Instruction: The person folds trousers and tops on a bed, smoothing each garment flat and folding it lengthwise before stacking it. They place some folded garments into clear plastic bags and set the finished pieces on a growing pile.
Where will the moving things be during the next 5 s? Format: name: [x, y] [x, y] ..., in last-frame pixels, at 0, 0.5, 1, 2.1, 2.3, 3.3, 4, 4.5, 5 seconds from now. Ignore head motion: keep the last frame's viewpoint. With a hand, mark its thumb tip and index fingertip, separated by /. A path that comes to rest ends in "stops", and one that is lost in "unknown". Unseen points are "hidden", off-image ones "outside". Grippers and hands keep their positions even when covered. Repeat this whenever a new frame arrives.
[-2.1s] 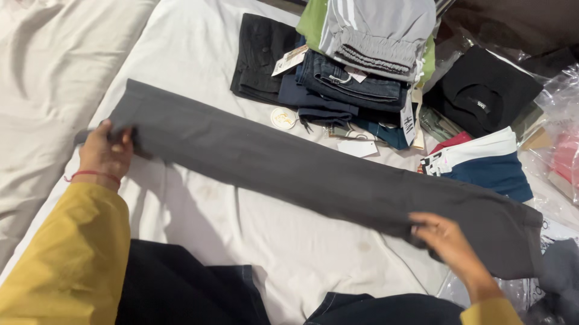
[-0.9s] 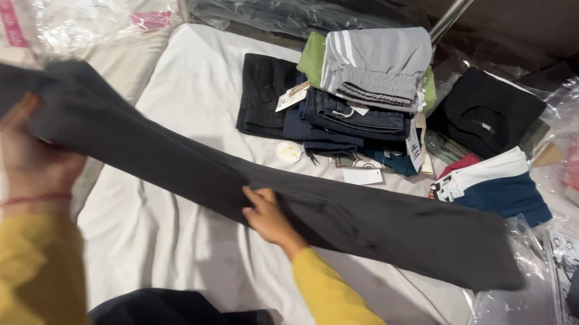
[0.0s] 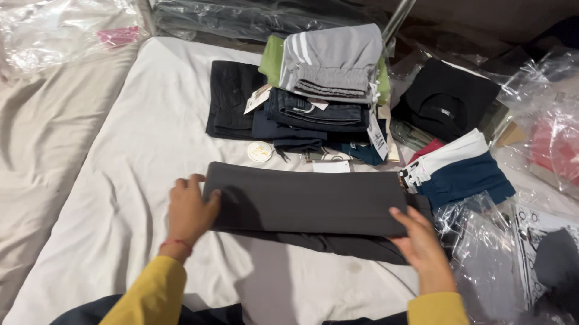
charcoal trousers with welt pocket: [312, 208] [325, 211] [234, 207] [335, 27] [326, 53] [337, 40] hidden hidden hidden
slate grey trousers: [558, 262] [558, 262] [558, 262] [558, 262] [558, 262] [558, 262] outside outside outside
left hand: [221, 193]/[208, 182] [235, 194]/[229, 202] [279, 235]/[263, 179] [332, 18]/[327, 25] [304, 54]/[313, 69] [345, 75]/[331, 52] outside outside outside
right hand: [393, 213]/[389, 205] [317, 210]/[320, 197] [297, 194]/[272, 202] [346, 59]/[342, 32] [340, 92]/[331, 74] [370, 99]/[360, 72] outside outside outside

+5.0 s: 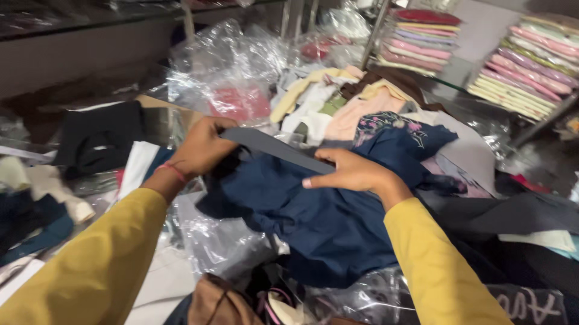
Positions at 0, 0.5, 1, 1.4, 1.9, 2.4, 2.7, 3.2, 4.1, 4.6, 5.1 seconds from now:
slate grey trousers: [294, 153] [184, 159] [87, 149] [165, 276] [181, 268] [150, 262] [108, 215] outside outside outside outside
left hand: [236, 135]/[243, 133] outside outside [42, 290]/[48, 284] [87, 212]/[77, 217] [62, 173]/[65, 168] outside unknown
right hand: [307, 182]/[311, 161] [224, 128]/[219, 131] [169, 103]/[160, 80] [177, 237]/[192, 228] [173, 174]/[181, 176] [80, 172]/[77, 168] outside unknown

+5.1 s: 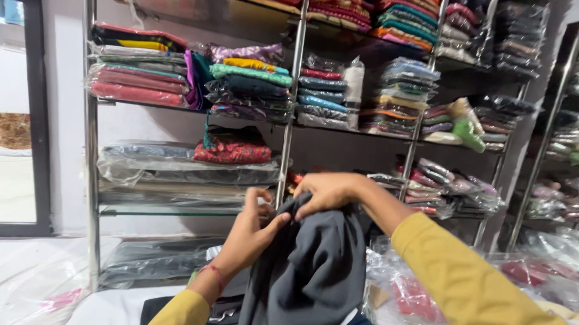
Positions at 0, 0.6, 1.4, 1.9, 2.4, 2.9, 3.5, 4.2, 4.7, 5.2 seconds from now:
slate grey trousers: [308, 266] [297, 216] [294, 211] [272, 250] outside outside outside outside outside outside
left hand: [285, 218]/[273, 201] [257, 282]/[241, 275] [238, 296]/[229, 292] [161, 297]/[155, 298] outside/[2, 304] outside outside outside outside outside
right hand: [298, 219]/[295, 214] [316, 129]/[319, 121] [322, 128]/[327, 121] [360, 150]/[367, 144] [337, 296]/[339, 290] outside outside outside outside outside

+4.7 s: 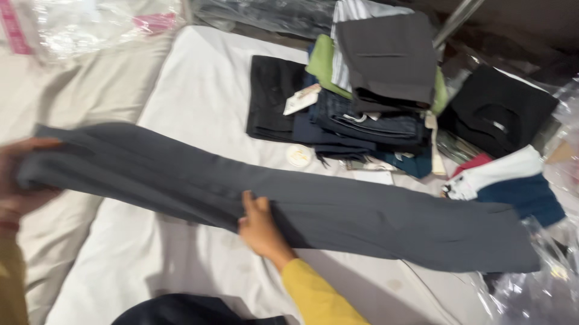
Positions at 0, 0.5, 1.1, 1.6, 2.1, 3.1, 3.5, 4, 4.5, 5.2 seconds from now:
slate grey trousers: [285, 206] [294, 208] [329, 215] [310, 215] [307, 214] [527, 201] stops
navy trousers with floral embroidery: hidden hidden hidden hidden hidden outside outside outside [521, 300] [365, 134]
left hand: [60, 150]/[67, 134] [297, 207]/[296, 198] [230, 216]/[217, 221] [270, 219]/[268, 184] [328, 261]/[317, 225] [476, 238]/[479, 247] outside outside [390, 201]/[369, 184] [401, 226]/[379, 206]
right hand: [244, 216]/[244, 191] [356, 175]/[310, 191] [414, 222]/[437, 203] [280, 219]/[269, 213] [346, 212]/[359, 217] [490, 268]/[495, 254] outside outside [546, 317]/[563, 292] [422, 2]/outside

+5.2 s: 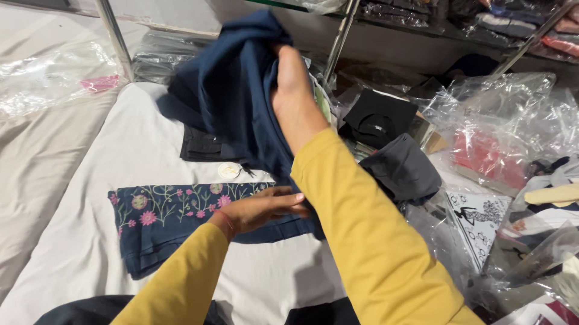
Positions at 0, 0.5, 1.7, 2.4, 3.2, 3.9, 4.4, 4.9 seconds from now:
navy trousers with floral embroidery: [253, 126] [318, 190] [379, 165] [387, 160] [387, 166] [382, 156] [381, 158] [410, 185]
left hand: [298, 194]/[294, 192] [260, 193]/[258, 197] [330, 196]/[328, 184] [270, 94]/[258, 101] [280, 104]/[259, 107] [273, 84]/[261, 78] [294, 59]/[308, 64] [396, 96]/[386, 39]
right hand: [271, 37]/[251, 36] [403, 199]/[402, 187] [420, 64]/[415, 52] [557, 72]/[566, 57] [512, 121]/[529, 120] [561, 83]/[556, 78] [493, 86]/[484, 81] [427, 80]/[407, 70]

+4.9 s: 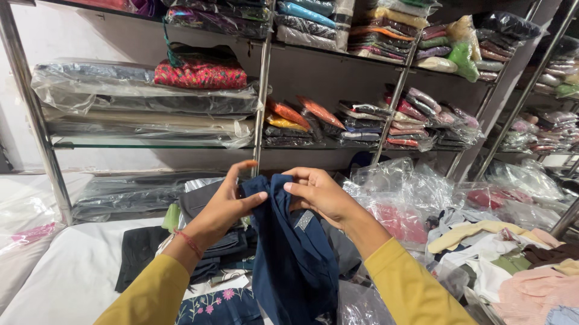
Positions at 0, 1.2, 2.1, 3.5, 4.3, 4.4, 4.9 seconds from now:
navy trousers with floral embroidery: [289, 253] [244, 60] [292, 115] [191, 317] outside stops
left hand: [270, 197]/[260, 165] [197, 109]/[160, 71] [263, 190]/[259, 176] [110, 307]/[111, 304] outside outside outside
right hand: [285, 185]/[276, 181] outside outside [308, 279]/[304, 270] outside outside [280, 287]/[273, 285]

